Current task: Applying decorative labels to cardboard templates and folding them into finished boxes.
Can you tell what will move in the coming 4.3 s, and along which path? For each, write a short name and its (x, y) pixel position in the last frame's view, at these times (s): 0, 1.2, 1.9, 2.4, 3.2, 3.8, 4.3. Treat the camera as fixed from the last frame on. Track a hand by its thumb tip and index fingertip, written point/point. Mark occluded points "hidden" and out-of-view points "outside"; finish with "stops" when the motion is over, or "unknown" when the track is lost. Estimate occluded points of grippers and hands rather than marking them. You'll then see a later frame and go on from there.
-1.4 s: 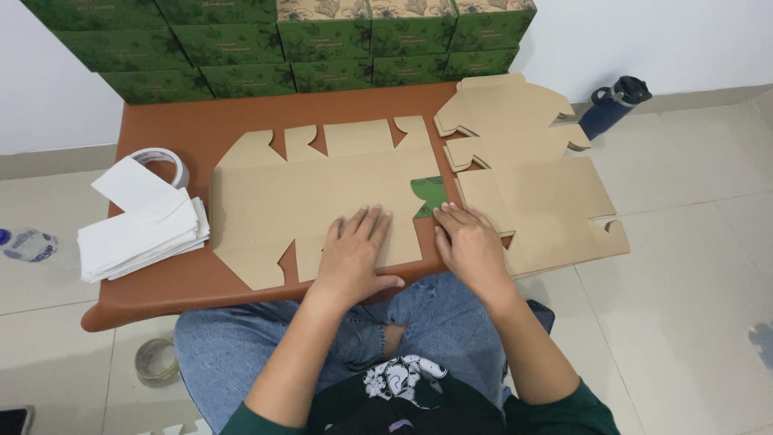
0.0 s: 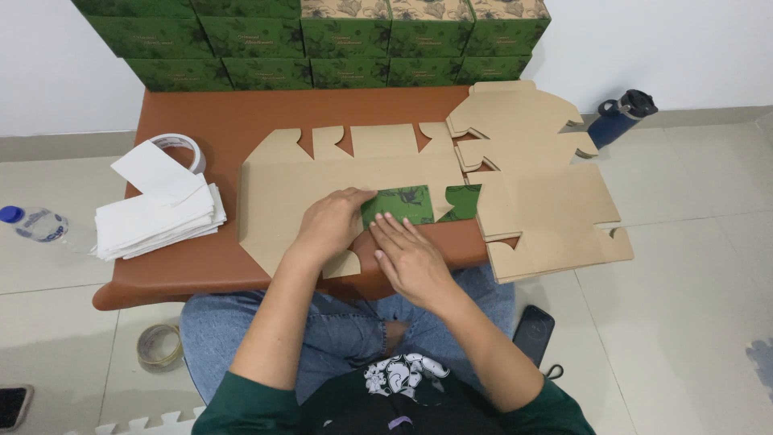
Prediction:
kraft and green cardboard box template: (351, 193) (353, 195) (351, 193) (354, 191) (350, 188) (343, 179) (341, 180)
left hand: (353, 208)/(374, 197) (303, 249)/(315, 222) (278, 233)/(262, 225) (307, 253)/(289, 230) (336, 201)/(277, 173) (373, 212)/(328, 181) (385, 227)/(353, 193)
right hand: (376, 252)/(369, 225) (349, 248)/(328, 240) (316, 241)/(321, 232) (313, 258)/(300, 228) (459, 236)/(467, 208) (381, 271)/(384, 259) (422, 244)/(445, 210)

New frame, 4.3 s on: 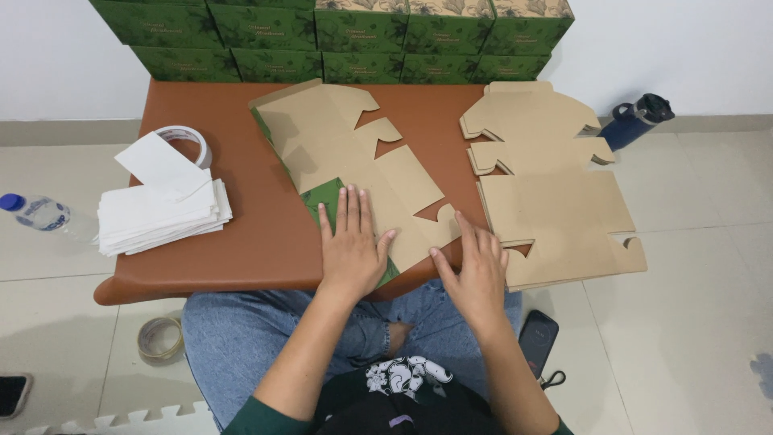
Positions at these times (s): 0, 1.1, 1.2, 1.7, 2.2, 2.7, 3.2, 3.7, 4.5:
left hand: (396, 230)/(364, 195) (407, 241)/(374, 189) (406, 239)/(373, 192) (403, 242)/(375, 196) stops
right hand: (433, 249)/(457, 215) (414, 266)/(408, 235) (423, 261)/(411, 234) (419, 247)/(429, 208) (411, 247)/(411, 208) (397, 241)/(385, 217) (366, 189)/(368, 157) (358, 182)/(351, 154) (351, 154)/(341, 125)

